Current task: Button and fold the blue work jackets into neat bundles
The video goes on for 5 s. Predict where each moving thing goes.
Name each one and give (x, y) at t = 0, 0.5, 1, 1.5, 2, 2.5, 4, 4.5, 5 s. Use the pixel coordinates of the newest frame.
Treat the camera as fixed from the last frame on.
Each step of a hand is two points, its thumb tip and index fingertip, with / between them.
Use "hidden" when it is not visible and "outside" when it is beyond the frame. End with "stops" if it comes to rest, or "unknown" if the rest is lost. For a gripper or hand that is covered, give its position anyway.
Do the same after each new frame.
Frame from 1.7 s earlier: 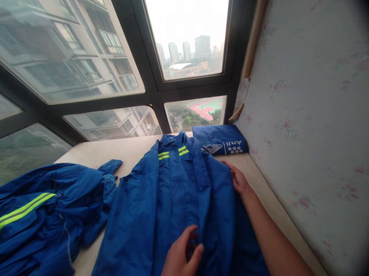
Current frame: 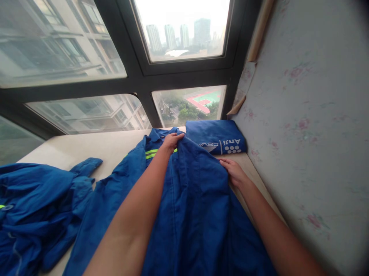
blue work jacket with reflective stripes: (176, 215) (169, 228) (161, 241) (157, 250) (162, 234) (163, 229) (177, 212) (180, 211) (173, 217)
left hand: (187, 135)/(183, 136) (182, 190)/(177, 181) (203, 274)/(196, 238) outside/(213, 270) outside/(229, 270) outside (187, 141)/(185, 145) (188, 141)/(189, 138) (141, 198)/(139, 184)
right hand: (218, 162)/(217, 160) (239, 186)/(240, 180) (228, 247)/(219, 231) (237, 259)/(231, 228) outside/(260, 248) unknown

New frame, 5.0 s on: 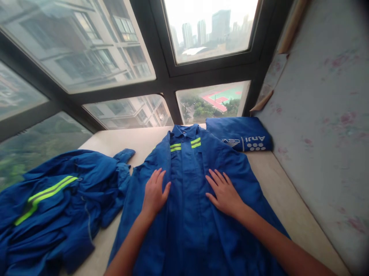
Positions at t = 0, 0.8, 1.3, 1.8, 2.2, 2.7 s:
blue work jacket with reflective stripes: (190, 199) (190, 199) (190, 199) (190, 205) (188, 205) (191, 207)
left hand: (169, 182)/(167, 171) (151, 259)/(151, 233) (151, 257)/(152, 234) outside outside outside/(290, 264)
right hand: (210, 191)/(207, 176) (217, 221)/(215, 201) (228, 226)/(224, 206) (304, 257)/(298, 236) (305, 265)/(295, 242) (316, 271)/(294, 258)

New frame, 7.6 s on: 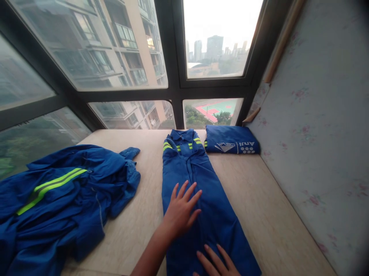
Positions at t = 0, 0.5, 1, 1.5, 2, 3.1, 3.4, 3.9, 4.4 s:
blue work jacket with reflective stripes: (196, 203) (197, 205) (191, 187) (189, 187) (192, 186) (190, 176) (190, 175) (190, 174) (190, 177)
left hand: (197, 209)/(203, 193) (206, 225)/(207, 201) (163, 191)/(172, 193) (166, 194)/(163, 187) (166, 148)/(166, 148) (175, 136)/(174, 137) (179, 136)/(177, 134) (176, 135)/(177, 134) (169, 136)/(170, 137)

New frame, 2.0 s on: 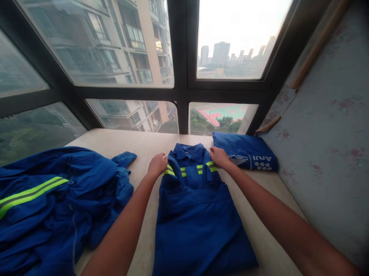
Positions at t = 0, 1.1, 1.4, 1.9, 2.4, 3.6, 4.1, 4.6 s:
blue work jacket with reflective stripes: (196, 209) (194, 195) stops
left hand: (167, 156)/(166, 156) (178, 143)/(177, 144) (183, 144)/(180, 140) (180, 142)/(181, 140) (171, 143)/(173, 143) (175, 152)/(176, 149) (176, 151)/(176, 148) (174, 146)/(173, 148)
right hand: (211, 152)/(208, 151) (199, 138)/(199, 140) (197, 140)/(198, 141) (196, 141)/(195, 140) (199, 139)/(196, 136) (197, 144)/(199, 145) (198, 144)/(197, 142) (200, 142)/(200, 144)

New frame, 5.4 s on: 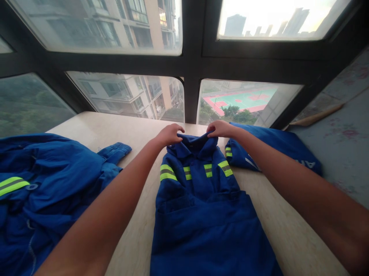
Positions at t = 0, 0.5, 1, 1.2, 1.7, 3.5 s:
blue work jacket with reflective stripes: (203, 207) (203, 207) (203, 207) (202, 206) (203, 211) (213, 228)
left hand: (184, 141)/(185, 135) (185, 138)/(184, 139) (181, 136)/(179, 138) (180, 140)/(178, 139) (173, 147)/(169, 151) (157, 234)/(164, 228)

